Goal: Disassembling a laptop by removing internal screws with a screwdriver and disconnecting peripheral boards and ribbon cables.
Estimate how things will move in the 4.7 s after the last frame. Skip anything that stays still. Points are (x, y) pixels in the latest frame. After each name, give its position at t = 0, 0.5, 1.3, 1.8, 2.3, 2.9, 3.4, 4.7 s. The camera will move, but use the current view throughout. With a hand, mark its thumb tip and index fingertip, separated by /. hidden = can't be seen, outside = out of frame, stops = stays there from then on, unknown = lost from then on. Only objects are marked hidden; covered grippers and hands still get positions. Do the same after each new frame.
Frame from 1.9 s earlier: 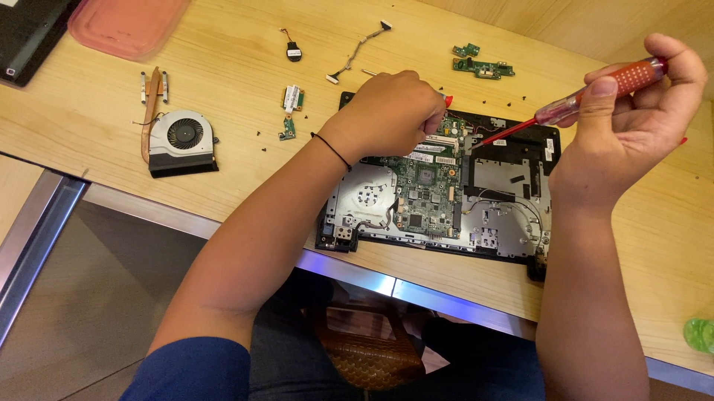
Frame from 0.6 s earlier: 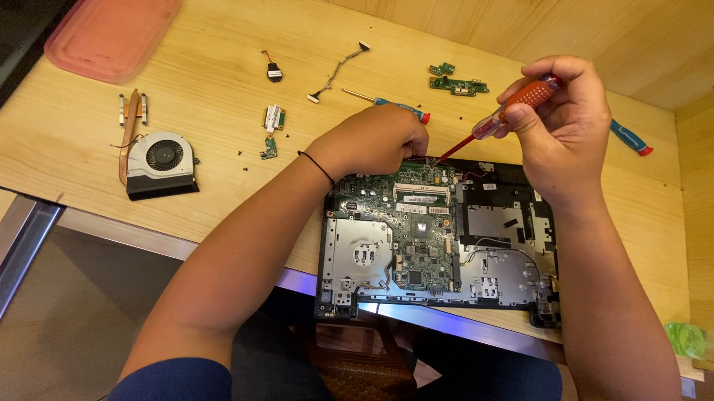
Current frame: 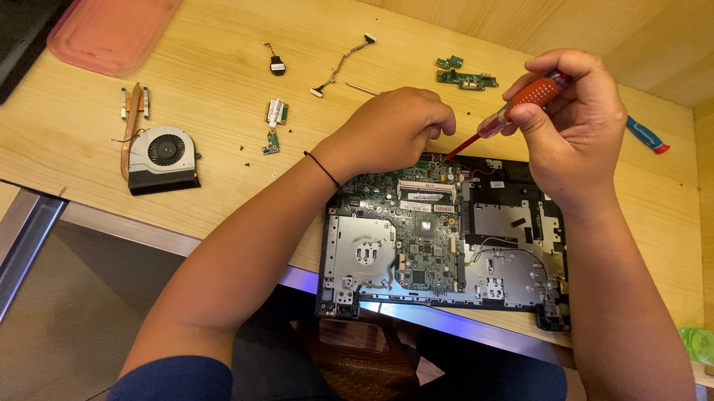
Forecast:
red-handled screwdriver: (509, 116) (505, 119) (521, 112) (509, 106) (511, 117) (498, 117) (507, 126) (535, 112)
left hand: (420, 130)/(444, 139) (475, 140)/(454, 137) (496, 152)/(492, 131) (503, 144)/(471, 116) (508, 152)/(494, 125) (483, 135)/(495, 124) (496, 166)/(487, 128) (423, 148)/(437, 161)
right hand: (509, 101)/(535, 70) (489, 121)/(504, 96) (503, 96)/(510, 68) (498, 105)/(555, 34) (499, 117)/(525, 70) (512, 111)/(520, 74) (500, 129)/(511, 94) (550, 89)/(585, 67)

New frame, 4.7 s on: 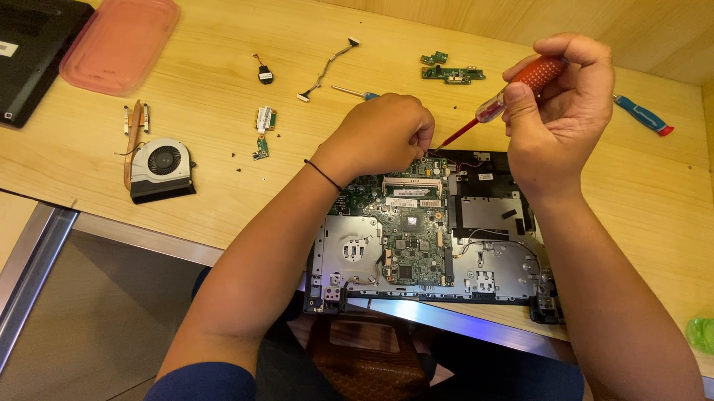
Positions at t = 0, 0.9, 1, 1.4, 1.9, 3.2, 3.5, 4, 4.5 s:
red-handled screwdriver: (502, 101) (514, 97) (518, 96) (525, 87) (439, 123) (389, 117) (393, 110) (404, 96) (400, 97)
left hand: (403, 145)/(418, 158) (412, 148)/(416, 148) (408, 135)/(413, 135) (374, 108)/(385, 112) (363, 126)/(365, 136) (370, 120)/(397, 127) (391, 111)/(394, 120) (418, 133)/(404, 115) (401, 127)/(411, 119)
right hand: (515, 77)/(545, 52) (535, 74)/(564, 47) (539, 73)/(568, 46) (541, 64)/(589, 26) (443, 118)/(473, 91) (379, 75)/(402, 82) (395, 71)/(394, 64) (405, 85)/(403, 53) (416, 80)/(413, 42)

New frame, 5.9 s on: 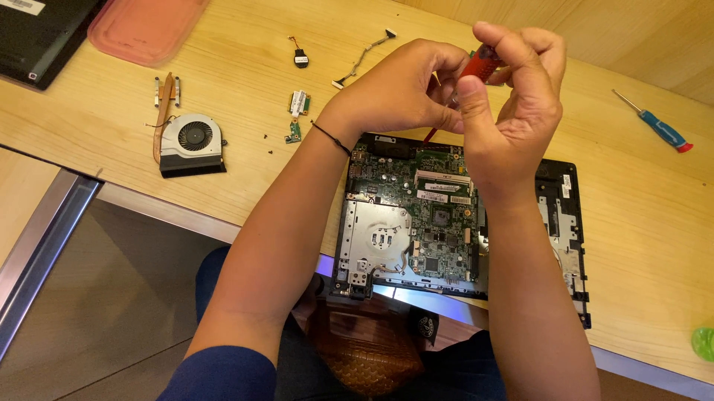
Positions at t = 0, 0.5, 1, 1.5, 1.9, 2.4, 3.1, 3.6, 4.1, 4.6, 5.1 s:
red-handled screwdriver: (460, 91) (466, 92) (497, 84) (519, 81) (474, 89) (476, 89) (564, 74) (446, 93) (408, 102) (402, 105) (374, 110)
left hand: (464, 127)/(450, 98) (456, 118)/(468, 105) (391, 121)/(403, 132) (405, 114)/(422, 116) (403, 103)/(418, 108) (401, 125)/(411, 133) (431, 118)/(437, 126) (435, 53)/(437, 61) (392, 89)/(401, 91) (393, 99)/(404, 99) (352, 117)/(393, 129)
right hand: (469, 71)/(480, 30) (492, 76)/(502, 18) (512, 55)/(566, 1) (542, 62)/(587, 13) (487, 70)/(521, 22) (489, 71)/(521, 26) (595, 59)/(652, 22) (463, 73)/(492, 44) (418, 91)/(444, 60) (412, 94)/(437, 63) (384, 74)/(408, 86)

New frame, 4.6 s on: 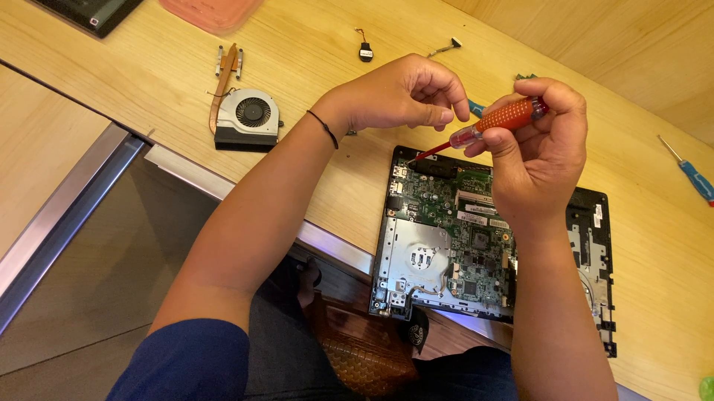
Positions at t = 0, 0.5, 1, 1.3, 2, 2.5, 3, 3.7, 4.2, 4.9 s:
red-handled screwdriver: (475, 131) (443, 132) (429, 128) (444, 124) (447, 119) (437, 129) (437, 130) (455, 131) (457, 130) (571, 154)
left hand: (455, 119)/(465, 120) (430, 141)/(458, 153) (426, 150)/(435, 129) (436, 130)/(444, 132) (440, 160)/(460, 117) (446, 146)/(439, 119) (436, 131)/(428, 126) (404, 132)/(411, 137) (387, 147)/(401, 160) (392, 159)/(391, 166)
right hand: (490, 122)/(521, 93) (458, 97)/(479, 110) (440, 106)/(454, 117) (498, 123)/(442, 120) (435, 109)/(464, 99) (453, 106)/(446, 99) (479, 133)/(426, 128) (475, 114)/(473, 115) (476, 114)/(475, 116) (615, 137)/(610, 133)

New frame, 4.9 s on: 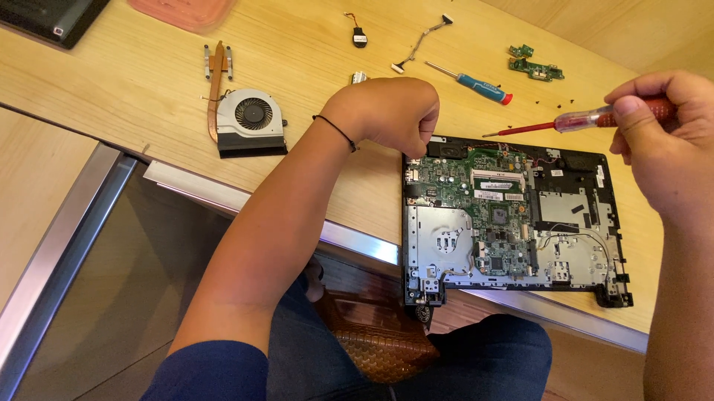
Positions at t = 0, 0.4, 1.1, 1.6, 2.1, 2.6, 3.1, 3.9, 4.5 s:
red-handled screwdriver: (580, 120) (602, 135) (603, 161) (502, 180) (480, 183) (455, 182) (429, 190) (462, 183) (451, 190)
left hand: (406, 146)/(408, 153) (412, 116)/(416, 119) (429, 73)/(434, 78) (444, 92)/(451, 97) (464, 110)/(472, 116) (439, 188)/(449, 181) (440, 180)/(435, 188) (449, 220)/(466, 193) (445, 218)/(454, 196)
right hand: (623, 99)/(618, 95) (653, 124)/(646, 129) (631, 157)/(645, 154) (513, 180)/(518, 170) (508, 178)/(489, 180) (497, 183)/(447, 139) (479, 179)/(439, 163) (485, 147)/(504, 159) (517, 194)/(454, 155)

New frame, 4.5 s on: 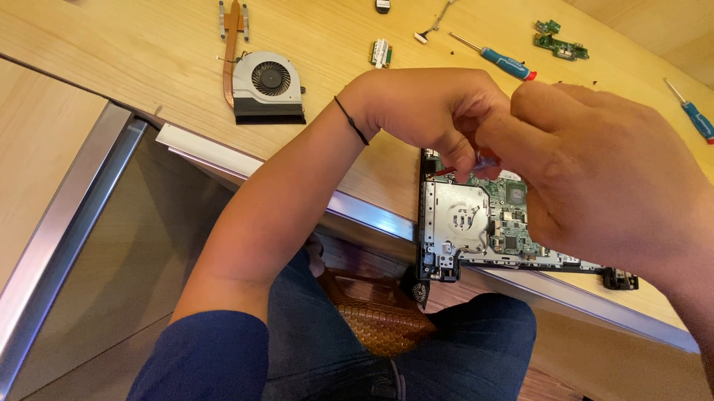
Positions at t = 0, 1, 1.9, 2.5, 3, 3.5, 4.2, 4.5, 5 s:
red-handled screwdriver: (480, 163) (487, 168) (472, 185) (499, 170) (498, 180) (508, 182) (557, 139) (649, 156) (667, 189)
left hand: (473, 190)/(482, 169) (477, 196)/(486, 158) (472, 186)/(495, 183) (485, 187)/(507, 169) (504, 190)/(469, 188) (521, 209)/(496, 179) (412, 148)/(436, 121) (418, 168)/(428, 142) (457, 193)/(477, 132)
right hand: (546, 170)/(486, 127) (541, 172)/(509, 161) (483, 169)/(514, 159) (551, 182)/(487, 166) (525, 185)/(502, 178) (515, 198)/(506, 180) (573, 135)/(582, 123) (700, 143)/(701, 142) (699, 204)/(702, 206)

